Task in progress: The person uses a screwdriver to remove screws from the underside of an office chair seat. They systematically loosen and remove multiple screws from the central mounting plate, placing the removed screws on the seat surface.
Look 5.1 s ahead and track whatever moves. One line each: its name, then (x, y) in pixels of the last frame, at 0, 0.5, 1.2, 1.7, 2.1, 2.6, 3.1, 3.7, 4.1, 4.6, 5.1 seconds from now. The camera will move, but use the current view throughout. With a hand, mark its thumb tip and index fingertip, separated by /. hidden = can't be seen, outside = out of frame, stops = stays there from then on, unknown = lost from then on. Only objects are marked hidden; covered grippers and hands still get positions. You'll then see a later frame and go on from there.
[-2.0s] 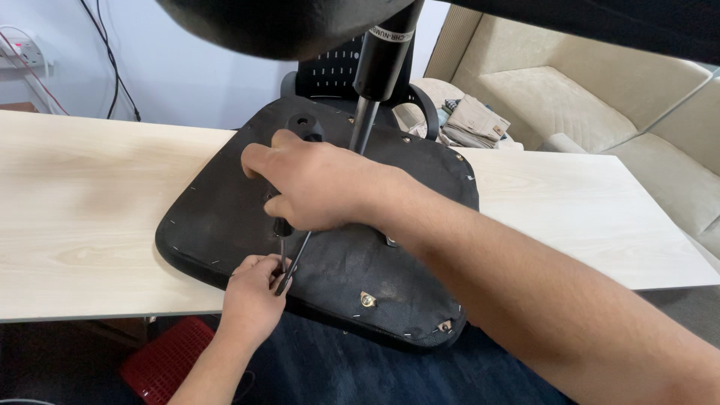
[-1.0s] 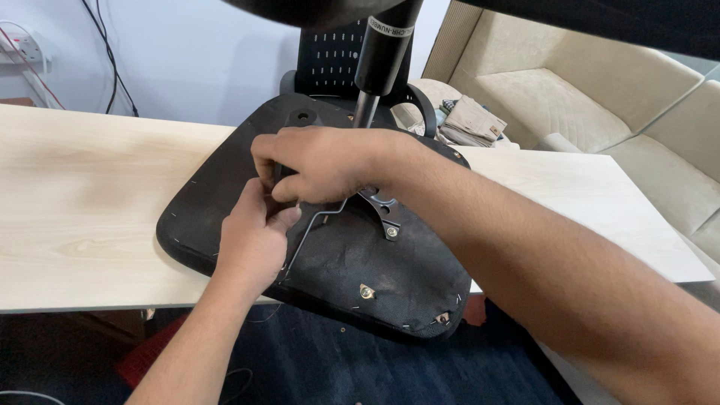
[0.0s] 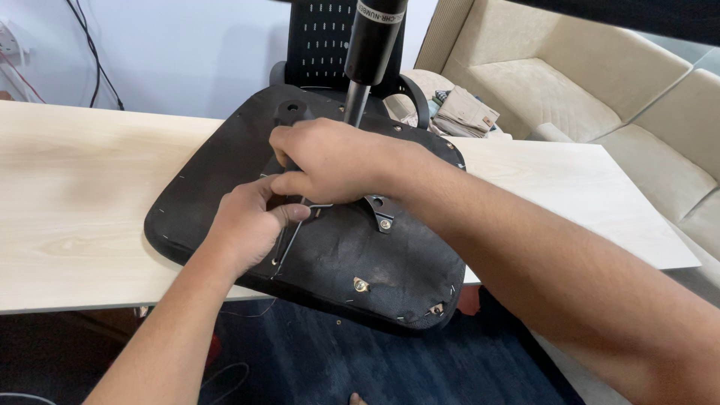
black-handled screwdriver: (283, 198) (282, 205) (283, 194) (278, 194) (277, 202) (278, 202) (273, 204) (282, 200) (276, 203) (266, 199) (274, 194)
left hand: (307, 211)/(301, 194) (310, 215)/(302, 194) (302, 211)/(291, 202) (301, 208)/(291, 193) (309, 211)/(292, 198) (308, 210)/(290, 202) (303, 214)/(291, 203) (294, 211)/(285, 182) (282, 215)/(280, 198) (292, 217)/(283, 205) (294, 214)/(287, 203)
right hand: (277, 188)/(295, 165) (273, 186)/(296, 169) (299, 203)/(280, 180) (284, 214)/(268, 173) (273, 179)/(300, 169) (267, 178)/(286, 166) (275, 195)/(282, 174) (262, 181)/(283, 167) (271, 200)/(263, 177) (268, 211)/(259, 177) (279, 196)/(266, 171)

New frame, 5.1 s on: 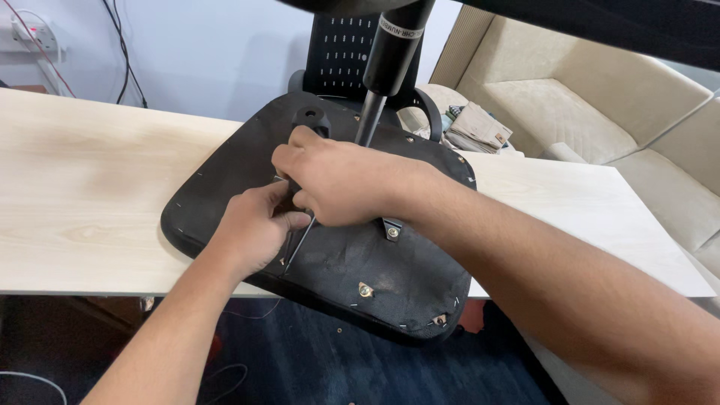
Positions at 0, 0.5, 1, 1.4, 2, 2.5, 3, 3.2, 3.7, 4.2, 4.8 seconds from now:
black-handled screwdriver: (289, 198) (301, 193) (298, 213) (297, 201) (295, 211) (292, 217) (283, 223) (283, 227) (292, 210) (305, 236) (268, 301)
small silver screw: (282, 260) hidden hidden hidden hidden hidden hidden (291, 260) (285, 259) (358, 300) (358, 300)
left hand: (307, 219)/(300, 208) (315, 223)/(306, 200) (318, 227)/(316, 199) (309, 225)/(311, 218) (300, 255)/(293, 244) (295, 255)/(294, 258) (299, 240)/(293, 248) (298, 240)/(294, 247) (289, 242)/(292, 240) (224, 227)/(194, 196) (222, 227)/(180, 205)
right hand: (295, 201)/(284, 176) (291, 211)/(297, 184) (295, 194)/(323, 182) (306, 214)/(297, 189) (310, 213)/(289, 188) (285, 203)/(305, 188) (285, 221)/(274, 202) (278, 214)/(278, 202) (279, 177)/(291, 155) (313, 204)/(328, 200) (249, 301)/(270, 281)

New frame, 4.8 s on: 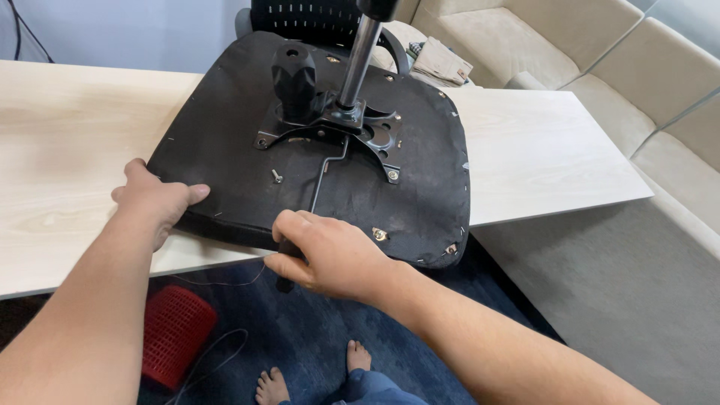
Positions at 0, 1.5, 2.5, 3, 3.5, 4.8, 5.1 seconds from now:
black-handled screwdriver: (287, 261) (379, 264) (348, 162) (352, 166) (350, 165) (346, 139) (340, 141)
black office chair seat with gas lift and base: (318, 152) (326, 169) (342, 180) stops
small silver screw: hidden (333, 214) (294, 185) (299, 188) hidden (302, 192) hidden
left hand: (207, 191)/(148, 170) (320, 222)/(330, 199) (298, 190)/(296, 185) (297, 191)/(298, 185) (302, 194)/(302, 189) stops
right hand: (268, 263)/(284, 242) (366, 262)/(384, 250) (389, 141)/(389, 150) (384, 151)/(388, 156) (380, 150)/(384, 155) (354, 109)/(362, 72) (350, 117)/(349, 80)

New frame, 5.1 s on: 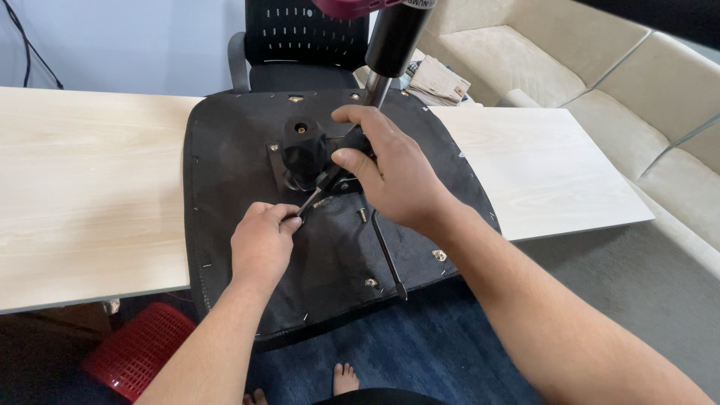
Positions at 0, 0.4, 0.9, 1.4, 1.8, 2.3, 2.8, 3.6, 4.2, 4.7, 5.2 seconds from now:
black-handled screwdriver: (331, 175) (321, 177) (296, 200) (294, 203) (297, 192) (310, 186) (322, 196) (302, 199) (275, 180) (286, 178) (286, 171)
right hand: (340, 152)/(339, 114) (318, 158)/(319, 131) (280, 172)/(291, 157) (276, 169)/(288, 149) (282, 163)/(287, 136) (318, 175)/(317, 142) (345, 199)/(331, 166) (350, 175)/(316, 163) (264, 174)/(252, 147) (279, 171)/(267, 146) (289, 155)/(268, 132)

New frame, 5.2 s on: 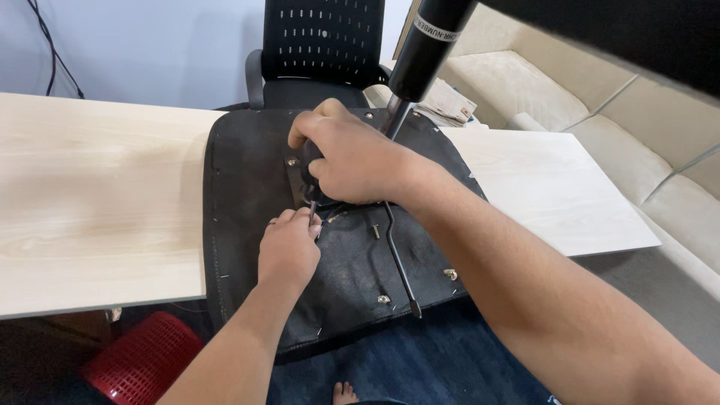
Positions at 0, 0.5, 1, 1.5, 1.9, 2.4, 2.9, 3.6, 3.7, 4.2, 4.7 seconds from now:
black-handled screwdriver: (312, 182) (327, 197) (329, 194) (312, 171) (323, 165) (324, 172) (311, 197) (320, 189) (317, 188) (328, 187) (329, 187)
left hand: (317, 225)/(315, 224) (319, 224)/(318, 223) (320, 224)/(317, 224) (320, 223)/(320, 226) (322, 226)/(320, 228) (318, 232)/(316, 228) (316, 231)/(316, 225) (317, 235)/(318, 227) (315, 234)/(317, 227) (315, 224)/(318, 211) (324, 22)/outside
right hand: (316, 167)/(297, 145) (360, 185)/(316, 166) (380, 160)/(355, 162) (361, 142)/(341, 140) (327, 141)/(316, 131) (328, 157)/(319, 136) (286, 174)/(298, 147) (298, 169)/(305, 143) (299, 162)/(318, 142) (310, 160)/(329, 135) (311, 154)/(323, 127)

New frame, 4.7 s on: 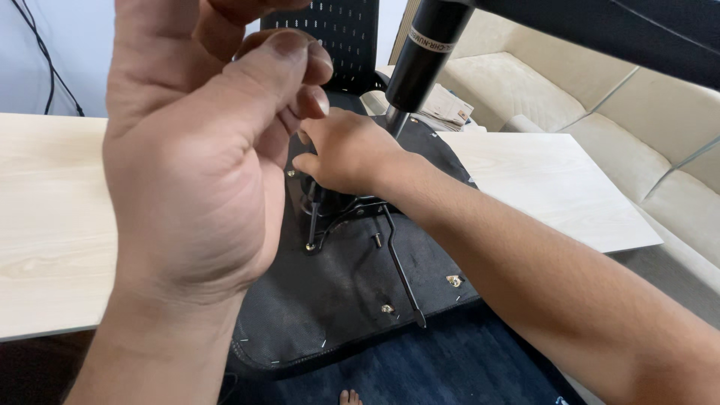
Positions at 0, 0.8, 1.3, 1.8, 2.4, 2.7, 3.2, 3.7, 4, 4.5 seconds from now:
black-handled screwdriver: (317, 195) (303, 178) (305, 186) (311, 189) (310, 186) (306, 188) (319, 181) (316, 188) (308, 191) (319, 185)
left hand: (278, 40)/outside (308, 233)/(306, 227) (308, 237)/(307, 226) (307, 237)/(305, 226) (303, 234)/(306, 225) (303, 235)/(308, 223) (305, 236)/(308, 220) (308, 233)/(310, 229) stops
right hand: (299, 163)/(310, 136) (286, 155)/(295, 135) (290, 154)/(303, 138) (305, 158)/(321, 153) (309, 165)/(318, 144) (293, 152)/(305, 140) (318, 144)/(338, 141) (314, 162)/(327, 153) (306, 169)/(295, 152) (323, 168)/(302, 153)

